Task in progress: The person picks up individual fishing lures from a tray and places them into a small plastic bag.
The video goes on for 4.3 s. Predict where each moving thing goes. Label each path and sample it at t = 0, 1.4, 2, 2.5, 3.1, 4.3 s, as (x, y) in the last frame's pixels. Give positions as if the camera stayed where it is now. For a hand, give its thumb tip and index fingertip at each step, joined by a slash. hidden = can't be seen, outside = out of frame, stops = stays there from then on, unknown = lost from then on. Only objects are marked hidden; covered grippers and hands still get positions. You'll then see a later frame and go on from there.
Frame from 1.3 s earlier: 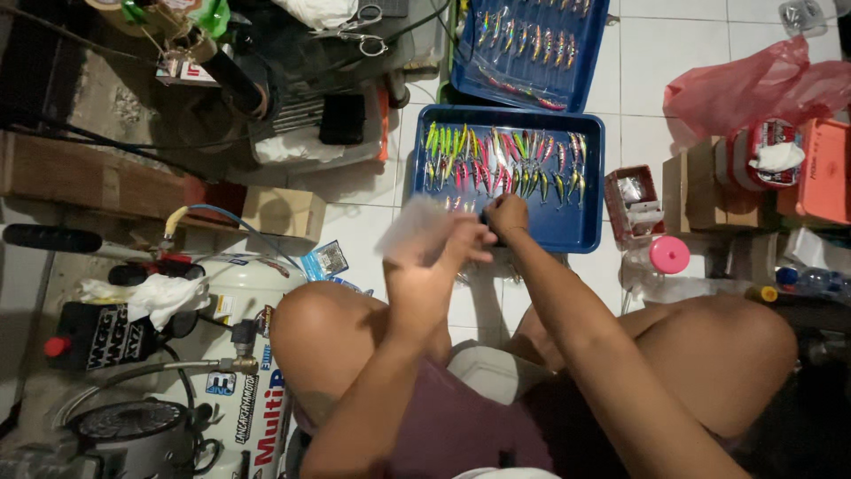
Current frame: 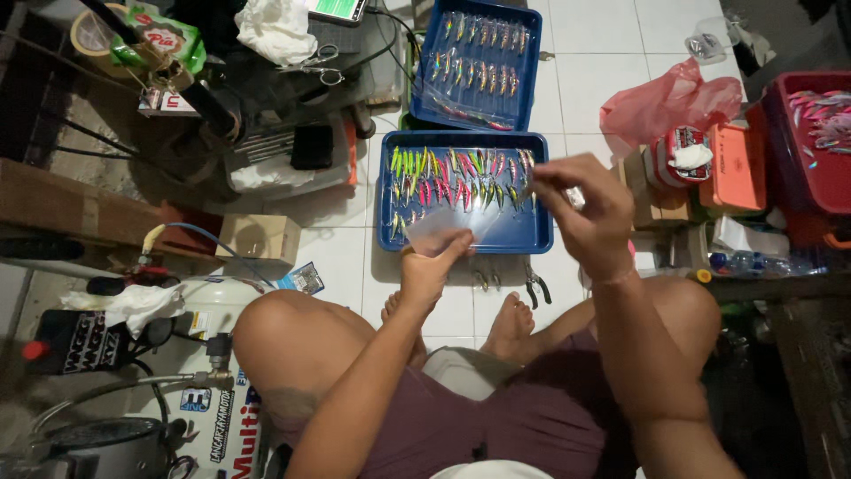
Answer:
stack of small clear plastic bags: (436, 233) (439, 236) (443, 234) (414, 220) (395, 218) (387, 211)
dark green fishing lure: (527, 193) (498, 244) (485, 257) (487, 230) (488, 282) hidden
small clear plastic bag: (487, 229) (485, 236) (487, 242) (478, 224) (486, 280) hidden
left hand: (470, 237)/(463, 232) (479, 250)/(471, 245) (475, 245)/(475, 248) (443, 224)/(447, 224) (428, 221)/(431, 209) (420, 202)/(416, 201)
right hand: (528, 183)/(533, 169) (510, 228)/(502, 216) (514, 257)/(490, 240) (503, 220)/(492, 197) (493, 281)/(491, 274) (450, 217)/(453, 218)

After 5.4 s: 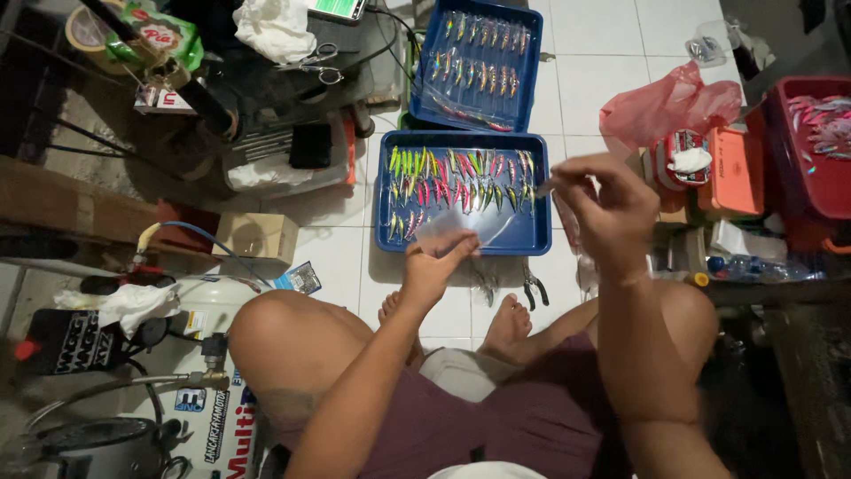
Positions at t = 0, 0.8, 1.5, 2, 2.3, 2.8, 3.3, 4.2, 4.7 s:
stack of small clear plastic bags: (440, 233) (449, 241) (437, 229) (438, 232) (435, 228) (440, 228) (425, 222) (356, 215) (341, 221)
pink striped fishing lure: (543, 190) (516, 229) (478, 248) (483, 253) (485, 243) (487, 241) (499, 218) (429, 276) (429, 276)
small clear plastic bag: (489, 232) (495, 238) (481, 247) (483, 250) (481, 243) (486, 241) (491, 220) (429, 273) (429, 273)
left hand: (477, 243)/(472, 234) (487, 250)/(487, 240) (463, 234)/(467, 235) (465, 239)/(467, 237) (466, 234)/(470, 234) (471, 238)/(470, 232) (444, 235)/(453, 234) (383, 207)/(392, 199) (374, 206)/(380, 197)
right hand: (549, 180)/(561, 168) (518, 222)/(515, 214) (499, 250)/(490, 229) (501, 251)/(494, 232) (498, 244)/(490, 220) (500, 239)/(480, 224) (518, 218)/(502, 204) (452, 285)/(448, 289) (446, 299)/(453, 284)

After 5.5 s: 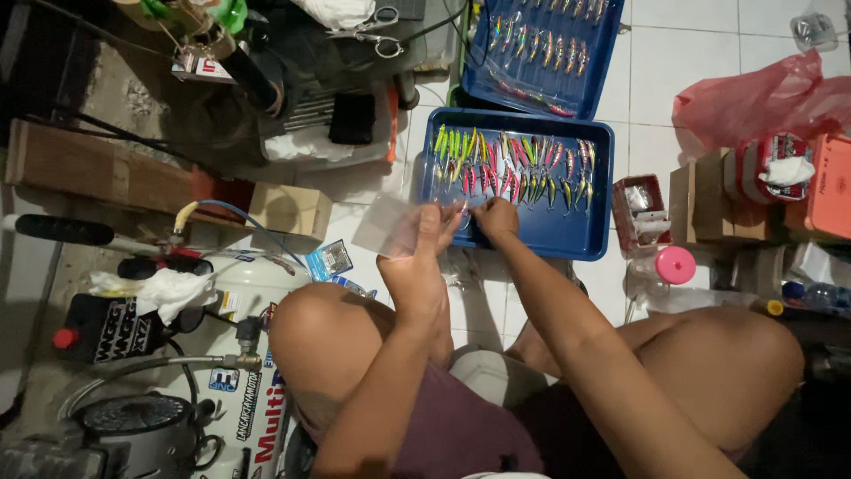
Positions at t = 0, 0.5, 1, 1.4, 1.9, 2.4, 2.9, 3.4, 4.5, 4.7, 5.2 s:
stack of small clear plastic bags: (388, 226) (429, 225) (451, 231) (471, 230) (502, 257) (505, 263) (499, 252) (506, 245) (386, 220) (385, 222) (398, 212)
green and gold fishing lure: hidden hidden hidden (542, 194) (626, 262) (608, 264) (560, 267) (550, 278) (531, 297) (529, 299) hidden
small clear plastic bag: hidden hidden hidden (528, 234) (559, 248) (560, 252) (555, 261) (558, 269) (532, 296) (529, 299) hidden
left hand: (431, 210)/(434, 207) (466, 216)/(467, 216) (498, 227)/(487, 221) (518, 235)/(505, 228) (548, 268)/(544, 259) (556, 274)/(553, 273) (545, 261)/(546, 260) (535, 279)/(530, 268) (423, 207)/(420, 197) (435, 203)/(431, 203) (439, 206)/(436, 197)
right hand: (473, 207)/(482, 209) (488, 216)/(496, 215) (496, 217)/(498, 216) (535, 173)/(544, 170) (652, 252)/(661, 247) (621, 255)/(623, 254) (598, 263)/(596, 249) (587, 282)/(563, 255) (523, 289)/(526, 296) (481, 235)/(482, 234) (469, 202)/(478, 208)

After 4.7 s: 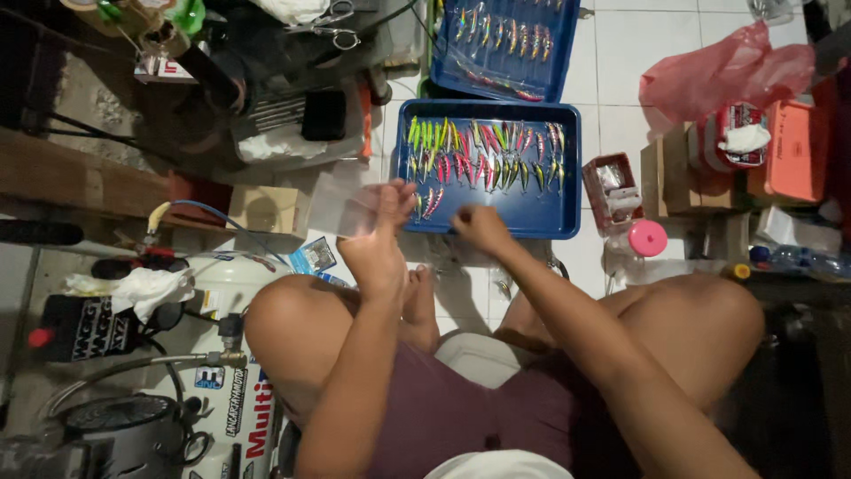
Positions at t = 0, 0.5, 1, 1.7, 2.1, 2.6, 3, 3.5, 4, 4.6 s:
stack of small clear plastic bags: (343, 208) (357, 198) (362, 193) (387, 197) (414, 200) (467, 223) (486, 226) (475, 219) (470, 220) (485, 232)
small clear plastic bag: hidden hidden hidden hidden (457, 184) (516, 228) (515, 230) stops
left hand: (390, 186)/(387, 186) (396, 190)/(394, 182) (405, 186)/(399, 183) (431, 194)/(430, 186) (453, 203)/(453, 196) (518, 244)/(507, 226) (524, 236)/(516, 232) (478, 213)/(505, 216) (503, 221)/(501, 223) (507, 232)/(512, 238)
right hand: (453, 222)/(455, 222) (444, 193)/(453, 198) (440, 191)/(451, 196) (475, 199)/(481, 199) (467, 156)/(459, 164) (520, 223)/(533, 225) (515, 231)/(522, 212) (513, 232)/(518, 218) (513, 225)/(513, 202) (507, 226)/(508, 229)

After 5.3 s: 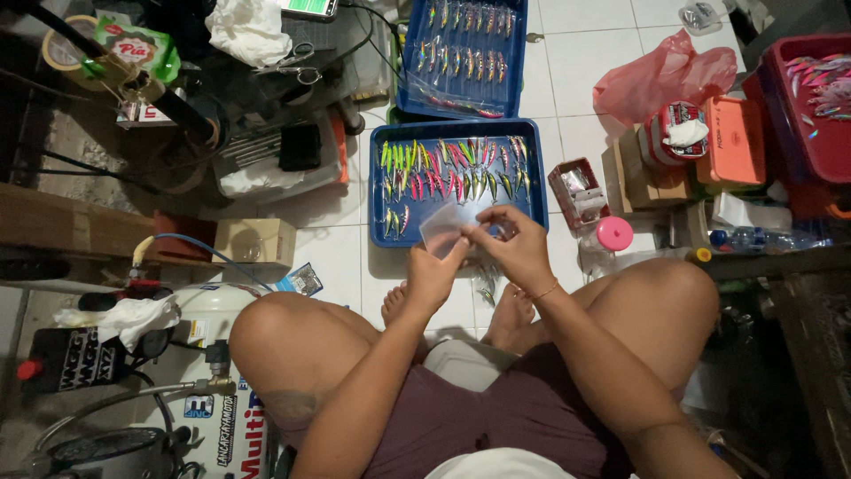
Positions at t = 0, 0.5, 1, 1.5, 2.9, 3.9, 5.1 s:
stack of small clear plastic bags: (443, 228) (432, 231) (430, 226) (427, 226) (412, 223) (369, 217) (407, 240)
small clear plastic bag: (468, 221) (464, 221) (470, 223) (467, 223) (450, 232) (418, 217) (460, 230)
left hand: (467, 243)/(467, 236) (467, 233)/(462, 228) (466, 234)/(463, 232) (460, 229)/(455, 230) (450, 224)/(444, 221) (410, 214)/(413, 216) (456, 238)/(449, 230)
right hand: (465, 228)/(476, 216) (474, 221)/(473, 213) (486, 215)/(484, 214) (479, 216)/(483, 210) (502, 195)/(495, 192) (458, 219)/(459, 223) (511, 184)/(526, 166)

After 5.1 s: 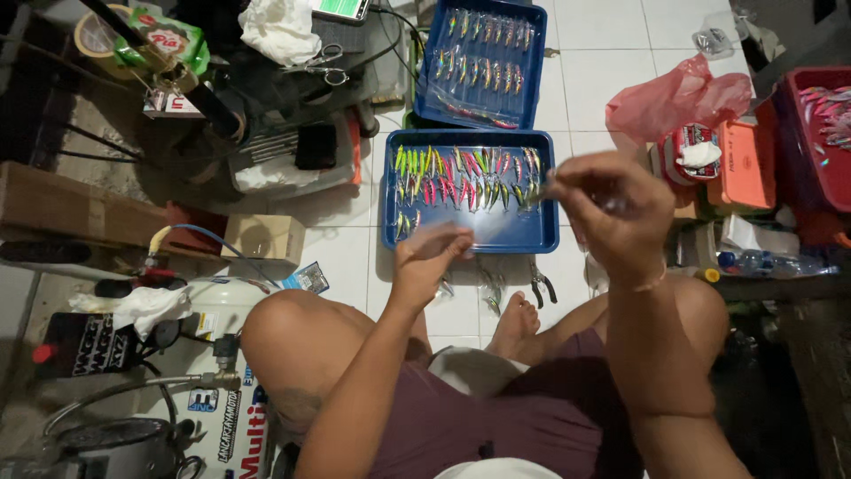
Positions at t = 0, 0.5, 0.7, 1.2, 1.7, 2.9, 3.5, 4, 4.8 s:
pink spotted fishing lure: (536, 194) (533, 221) (532, 220) (515, 234) (503, 233) (478, 241) (482, 236) stops
small clear plastic bag: (484, 233) (502, 244) (502, 245) (497, 243) (490, 236) (475, 237) stops
left hand: (480, 240)/(473, 232) (491, 250)/(488, 245) (495, 253)/(490, 245) (489, 246)/(487, 241) (483, 239)/(483, 234) (465, 228)/(467, 225) (489, 245)/(478, 230) (488, 241)/(475, 224) (479, 243)/(467, 223)
right hand: (546, 188)/(564, 171) (548, 217)/(548, 205) (549, 216)/(550, 204) (530, 224)/(526, 214) (516, 219)/(513, 212) (500, 237)/(491, 215) (500, 225)/(495, 176) (486, 213)/(481, 204) (488, 212)/(486, 196)

